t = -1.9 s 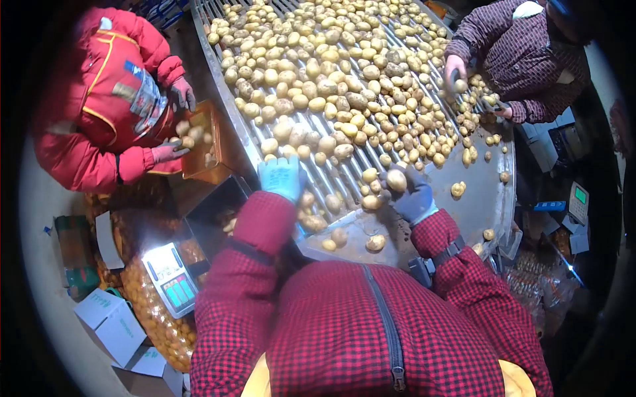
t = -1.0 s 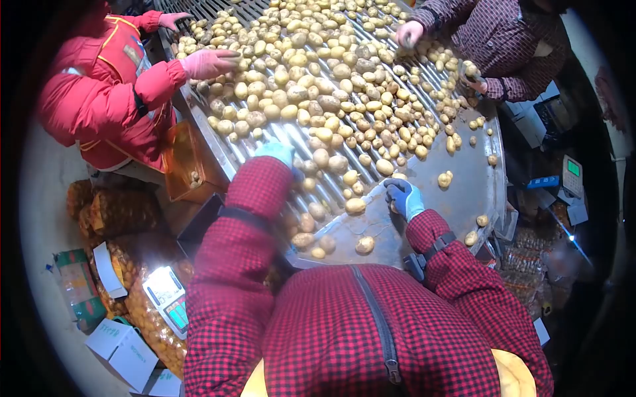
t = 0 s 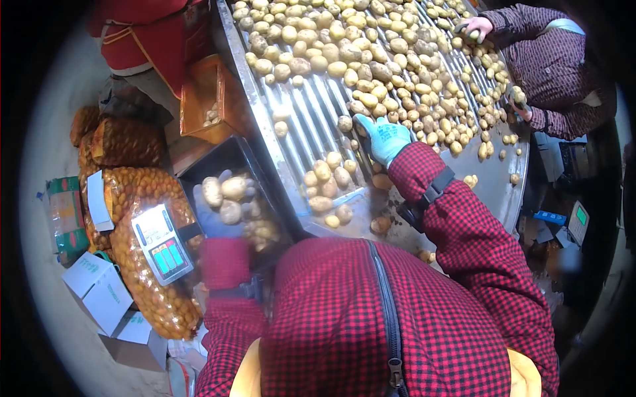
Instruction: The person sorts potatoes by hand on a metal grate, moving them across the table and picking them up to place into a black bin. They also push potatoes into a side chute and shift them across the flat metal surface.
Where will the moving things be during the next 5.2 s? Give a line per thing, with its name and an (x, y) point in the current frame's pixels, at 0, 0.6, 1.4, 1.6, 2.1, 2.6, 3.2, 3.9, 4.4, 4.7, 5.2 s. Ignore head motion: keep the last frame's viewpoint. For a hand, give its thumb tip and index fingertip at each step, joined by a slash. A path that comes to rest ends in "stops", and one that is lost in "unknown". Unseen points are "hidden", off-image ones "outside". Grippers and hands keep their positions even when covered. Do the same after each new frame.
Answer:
handful of large potatoes: (226, 196) (212, 201) hidden hidden hidden hidden hidden hidden hidden hidden hidden
blemished round potato: (381, 225) (381, 225) (381, 225) (381, 225) (381, 225) (381, 225) (462, 228) (476, 234) stops
handful of mixed potatoes: (362, 131) (399, 154) hidden hidden hidden hidden hidden hidden hidden hidden hidden
left hand: (196, 185)/(229, 174) (214, 199)/(217, 192) (192, 216)/(198, 213) (197, 196)/(201, 190) (329, 202)/(332, 163) (358, 202)/(370, 173) (365, 233)/(372, 209) (366, 216)/(361, 206) (373, 226)/(370, 215) (365, 226)/(363, 215) (389, 220)/(394, 234)
right hand: (373, 133)/(359, 117) (395, 143)/(393, 127) (349, 159)/(344, 145) (384, 167)/(385, 147) (425, 213)/(432, 196) (426, 211)/(434, 194) (436, 266)/(442, 252) (473, 252)/(479, 240) (462, 253)/(463, 241) (442, 247)/(444, 235) (441, 232)/(447, 215)

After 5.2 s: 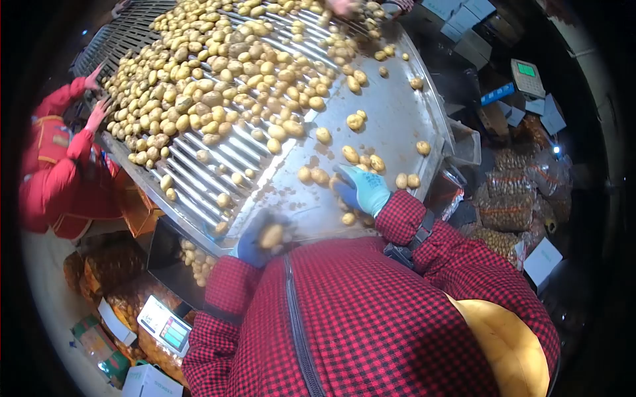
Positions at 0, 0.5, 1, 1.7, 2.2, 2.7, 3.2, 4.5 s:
handful of oval potatoes: (270, 236) (270, 223) (250, 213) (168, 256) hidden hidden hidden hidden
heap of potatoes: (204, 84) (204, 84) (204, 84) (204, 84) (204, 84) (189, 85) (180, 85) (194, 95)
left hand: (261, 212)/(281, 220) (242, 196)/(270, 190) (245, 202)/(245, 189) (145, 260)/(153, 236) (161, 254)/(161, 252) (182, 118)/(169, 107) (188, 120)/(179, 108) (228, 163)/(217, 138)
right hand: (336, 189)/(337, 168) (296, 180)/(287, 163) (277, 135)/(266, 131) (208, 139)/(201, 124) (235, 145)/(213, 134) (246, 146)/(236, 133) (182, 105)/(183, 86) (296, 177)/(293, 152)

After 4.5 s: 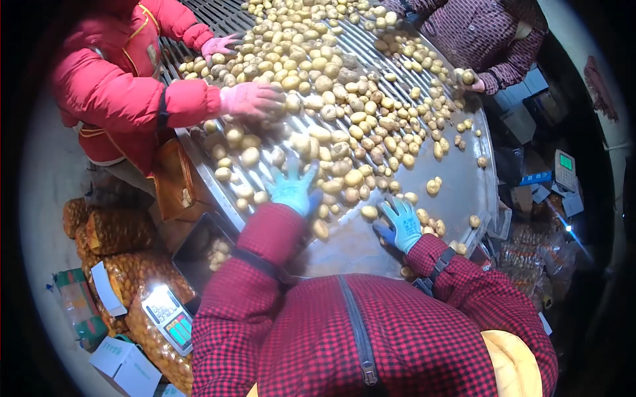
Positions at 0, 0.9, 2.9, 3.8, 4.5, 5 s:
large tan potato: hidden (323, 240) (318, 261) (172, 213) hidden hidden
oblong yellow potato: hidden hidden (360, 225) (394, 217) (401, 217) (400, 217)
heap of potatoes: (303, 109) (282, 96) stops
left hand: (322, 193)/(315, 163) (304, 222)/(321, 219) (278, 232)/(309, 217) (156, 209)/(169, 202) (282, 155)/(274, 141) (310, 173)/(296, 158)
right hand: (379, 226)/(382, 202) (332, 174)/(328, 154) (354, 227)/(344, 207) (396, 195)/(384, 209) (404, 196)/(391, 207) (401, 197)/(391, 207)

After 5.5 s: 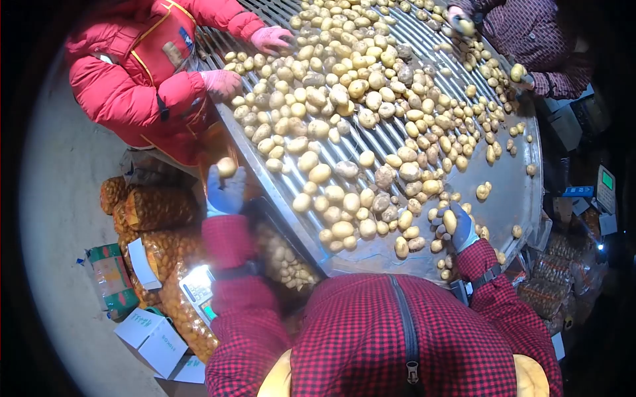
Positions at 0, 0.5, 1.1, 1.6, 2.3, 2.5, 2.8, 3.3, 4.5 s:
oblong yellow potato: (449, 221) (450, 221) (445, 221) (445, 222) (446, 221) (447, 221) (448, 221) (449, 219) (432, 238)
pair of yellow potatoes: hidden hidden hidden hidden (343, 196) (342, 198) (273, 227) hidden hidden
left hand: (239, 174)/(227, 162) (309, 161)/(311, 142) (329, 168)/(334, 153) (259, 220)/(240, 196) (343, 199)/(346, 190) (347, 195)/(347, 184) (286, 249)/(281, 224) (367, 228)/(367, 207) (379, 248)/(376, 229)
right hand: (454, 200)/(440, 211) (452, 200)/(441, 209) (447, 201)/(438, 209) (447, 200)/(436, 211) (449, 199)/(437, 213) (450, 199)/(437, 211) (449, 198)/(439, 208) (450, 195)/(439, 210) (428, 225)/(426, 224)

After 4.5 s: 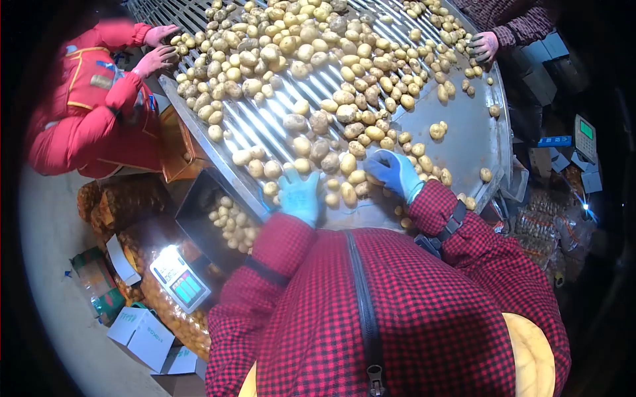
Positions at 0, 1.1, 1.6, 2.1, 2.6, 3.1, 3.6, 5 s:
oblong yellow potato: (376, 178) (389, 176) (414, 169) (412, 164) (444, 192) (478, 190) (450, 170) hidden
dark scabbed potato: hidden hidden (397, 155) (395, 153) (430, 182) (469, 176) (436, 159) hidden
spotted yellow potato: hidden hidden hidden hidden hidden (346, 131) (374, 167) hidden
left hand: (321, 196)/(315, 175) (322, 135)/(305, 110) (318, 129)/(294, 120) (218, 209)/(202, 203) (360, 121)/(353, 103) (353, 134)/(349, 126) (360, 156)/(385, 162) (286, 177)/(268, 157)
right hand: (368, 162)/(368, 163) (375, 165)/(366, 157) (399, 178)/(402, 146) (399, 167)/(400, 143) (435, 182)/(429, 169) (464, 190)/(476, 167) (432, 173)/(439, 148) (416, 151)/(429, 131)

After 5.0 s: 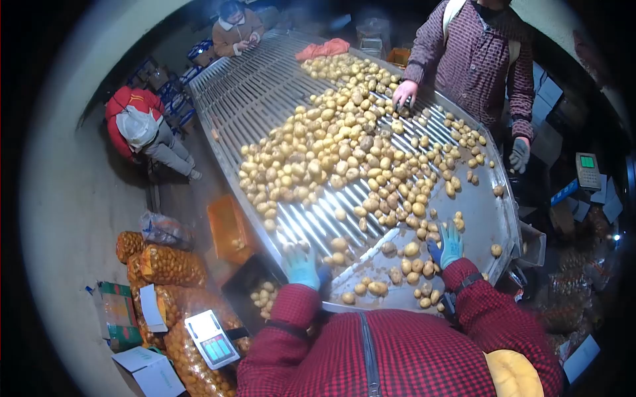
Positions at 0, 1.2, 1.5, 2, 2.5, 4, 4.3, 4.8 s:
heap of potatoes: (328, 149) (311, 153) (320, 154) (319, 166) (321, 161) (345, 179) (350, 181) (355, 167)
left hand: (324, 265)/(311, 248) (300, 211)/(297, 195) (258, 149)/(245, 146) (261, 156)/(254, 157) (298, 185)/(297, 174) (289, 123)/(283, 124) (321, 128)/(314, 126) (374, 155)/(367, 144)
right hand: (429, 241)/(439, 223) (436, 216)/(450, 213) (432, 208)/(444, 202) (428, 208)/(442, 200) (424, 206)/(439, 199) stops

